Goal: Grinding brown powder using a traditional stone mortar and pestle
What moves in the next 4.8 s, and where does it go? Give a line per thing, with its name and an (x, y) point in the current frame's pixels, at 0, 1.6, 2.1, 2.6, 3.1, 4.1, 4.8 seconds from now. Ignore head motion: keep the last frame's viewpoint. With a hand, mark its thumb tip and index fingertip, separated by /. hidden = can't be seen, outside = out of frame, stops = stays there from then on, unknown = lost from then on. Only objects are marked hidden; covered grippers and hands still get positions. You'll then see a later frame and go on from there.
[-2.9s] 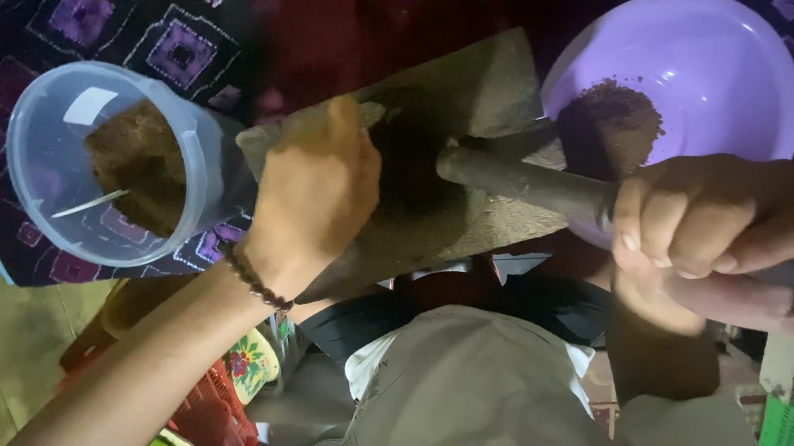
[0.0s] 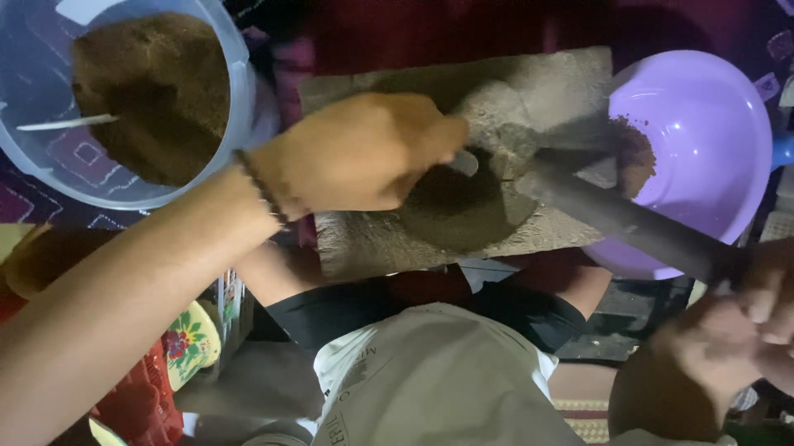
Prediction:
long dark pestle: (701, 254) (625, 242) (522, 226) (633, 255) (581, 252) (657, 280) (576, 262)
small metal spoon: (454, 157) (429, 109) (428, 108) (428, 107) (433, 106) (427, 106) (438, 95)
left hand: (420, 159)/(444, 154) (408, 102)/(429, 98) (427, 100)/(425, 96) (408, 99)/(423, 97) (414, 101)/(422, 101) (415, 93)/(418, 98) (396, 96)/(422, 98)
right hand: (761, 309)/(760, 319) (744, 193)/(676, 176) (617, 278)/(538, 280) (694, 327)/(697, 348) (603, 276)/(613, 304) (677, 352)/(691, 375) (583, 339)/(582, 347)

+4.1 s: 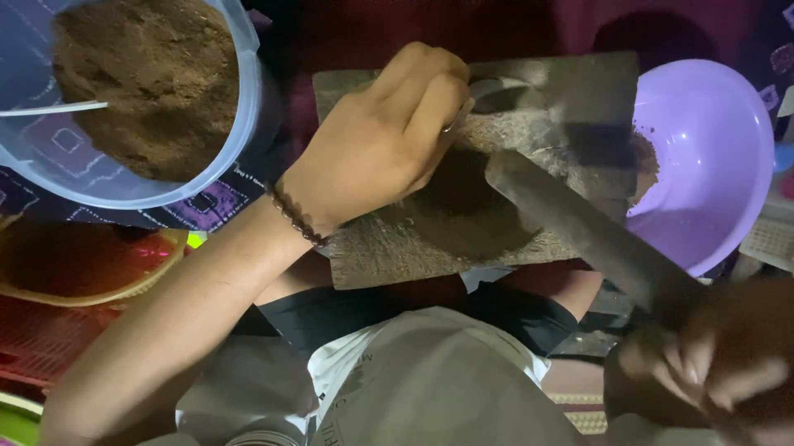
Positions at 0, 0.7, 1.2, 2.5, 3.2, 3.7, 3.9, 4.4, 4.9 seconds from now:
long dark pestle: (664, 291) (609, 284) (571, 230) hidden (638, 240) (584, 228) (602, 280) (594, 258) (586, 243)
small metal spoon: (459, 114) (470, 102) (463, 113) (450, 113) (452, 105) (460, 107) (460, 109) (455, 110) (464, 122)
left hand: (446, 98)/(450, 105) (422, 100)/(453, 105) (419, 103)/(452, 106) (407, 103)/(445, 107) (409, 105)/(446, 109) (431, 101)/(449, 111) (420, 109)/(447, 109) (424, 104)/(440, 114) (465, 114)/(456, 121)
right hand: (681, 363)/(696, 386) (620, 367)/(613, 371) (680, 303)/(583, 297) unknown

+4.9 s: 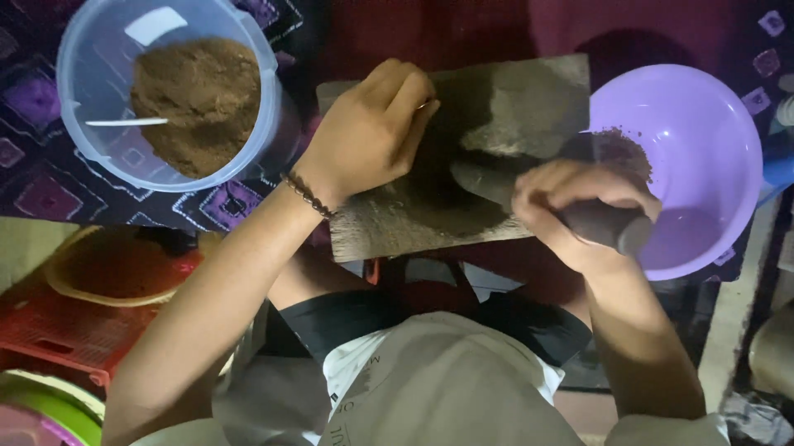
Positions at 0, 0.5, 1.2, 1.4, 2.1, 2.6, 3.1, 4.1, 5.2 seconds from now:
long dark pestle: (540, 201) (550, 208) (600, 189) (602, 189) (599, 193) (603, 197) stops
small metal spoon: (429, 105) (434, 111) (440, 117) (435, 121) (419, 132) (445, 125) (439, 132) hidden hidden
left hand: (430, 100)/(422, 104) (435, 107)/(428, 111) (447, 129)/(436, 124) (431, 135)/(424, 128) (421, 136)/(410, 134) (449, 126)/(438, 124) (430, 138)/(434, 129) (411, 153)/(434, 145) (420, 141)/(417, 130)
right hand: (519, 209)/(549, 208) (526, 189)/(536, 188) (632, 176)/(649, 192) (633, 177)/(652, 191) (634, 178)/(645, 200) (640, 183)/(650, 200) (648, 183)/(664, 199) (649, 182)/(658, 198) (645, 183)/(655, 201)

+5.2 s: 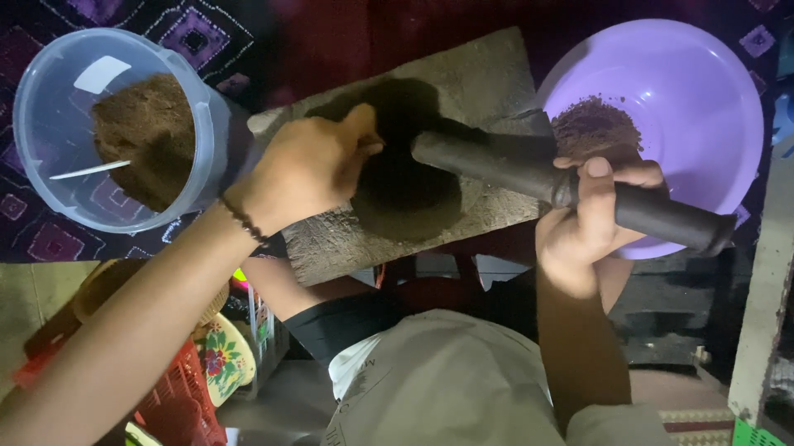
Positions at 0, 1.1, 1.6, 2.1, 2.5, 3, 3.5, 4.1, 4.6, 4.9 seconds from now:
long dark pestle: (561, 187) (561, 185) (563, 183) (558, 187) (553, 200) (556, 202) (564, 194) (544, 190) (510, 179) (471, 176)
small metal spoon: hidden hidden hidden (390, 216) (376, 213) (363, 140) (360, 123) (356, 100) stops
left hand: (366, 150)/(360, 140) (370, 151)/(364, 148) (371, 211)/(359, 219) (397, 229)/(391, 235) (380, 224)/(371, 239) (362, 143)/(351, 148) (368, 128)/(354, 142) (359, 92)/(350, 91) (335, 86)/(351, 89) (328, 89)/(349, 87)
right hand: (594, 167)/(610, 183) (595, 164)/(610, 184) (596, 149)/(605, 178) (592, 155)/(610, 181) (591, 183)/(604, 197) (605, 174)/(613, 189) (623, 174)/(620, 174) (596, 181)/(598, 185) (516, 209)/(554, 219) (487, 183)/(473, 190)

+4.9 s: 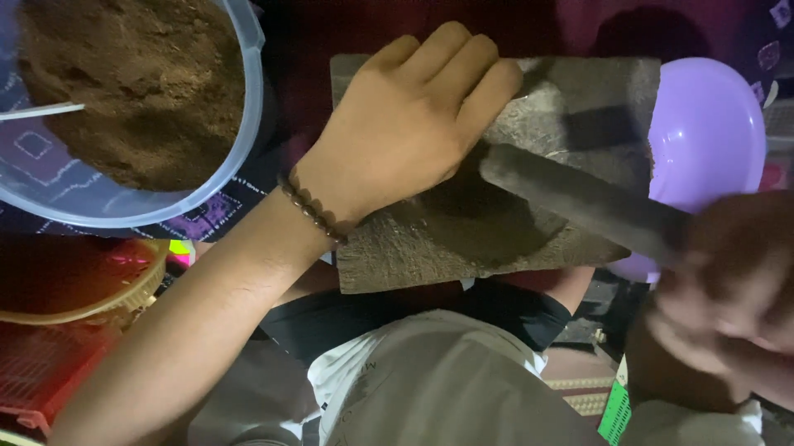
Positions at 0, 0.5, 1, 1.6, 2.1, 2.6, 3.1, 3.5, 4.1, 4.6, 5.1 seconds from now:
long dark pestle: (670, 235) (615, 211) (607, 247) (700, 260) (638, 270) (602, 258) (701, 306) (618, 267) (686, 226) (719, 230) (640, 221)
small metal spoon: (506, 93) (511, 90) (510, 97) (496, 109) (497, 108) (496, 100) (498, 99) (496, 111) (490, 102) (493, 99) (491, 93)
left hand: (461, 74)/(496, 80) (478, 79)/(496, 77) (476, 92)/(496, 84) (467, 85)/(494, 83) (509, 88)/(494, 84) (507, 90)/(493, 86) (508, 91)/(490, 88) (503, 94)/(487, 95) (494, 87)/(478, 91) stops
right hand: (708, 253)/(666, 251) (714, 257)/(652, 266) (752, 320)/(599, 290) (705, 332)/(775, 363) outside/(645, 316) (731, 356)/(573, 294) outside/(759, 397) (732, 322)/(604, 293) outside/(731, 266) outside (789, 212)/(663, 241)

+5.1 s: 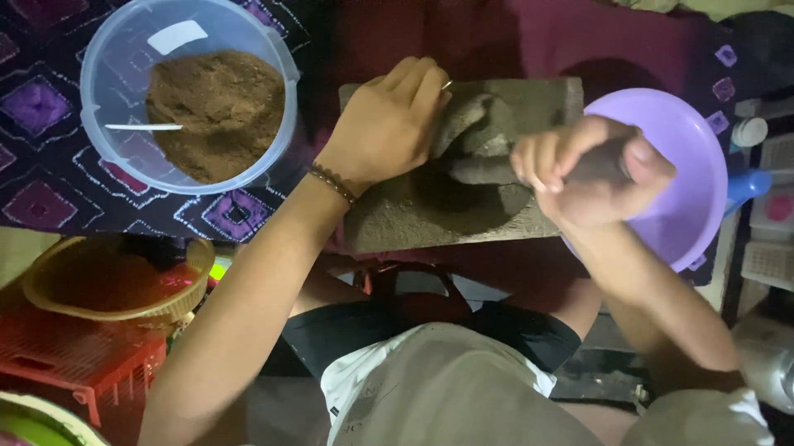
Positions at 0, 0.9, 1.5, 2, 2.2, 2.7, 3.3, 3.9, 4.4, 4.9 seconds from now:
long dark pestle: (546, 167) (559, 203) (501, 205) (494, 192) (518, 195) (580, 215) (638, 180) (646, 180) (660, 177) (654, 175)
small metal spoon: (444, 97) (439, 91) (438, 101) (437, 98) (437, 97) (438, 85) (439, 91) (453, 112) (457, 129) (475, 132)
left hand: (444, 93)/(437, 95) (440, 89)/(433, 92) (443, 90)/(433, 89) (439, 90)/(432, 91) (436, 89)/(427, 91) (438, 85)/(430, 91) (439, 90)/(432, 95) (450, 107)/(445, 106) (447, 110)/(437, 109) (478, 118)/(470, 110)
right hand: (631, 145)/(566, 182) (666, 235)/(578, 241) (543, 229)/(497, 234) (537, 213)/(486, 223) (554, 211)/(519, 219) (647, 231)/(600, 251) outside/(673, 225) outside/(722, 195) outside/(735, 196) outside/(734, 195)

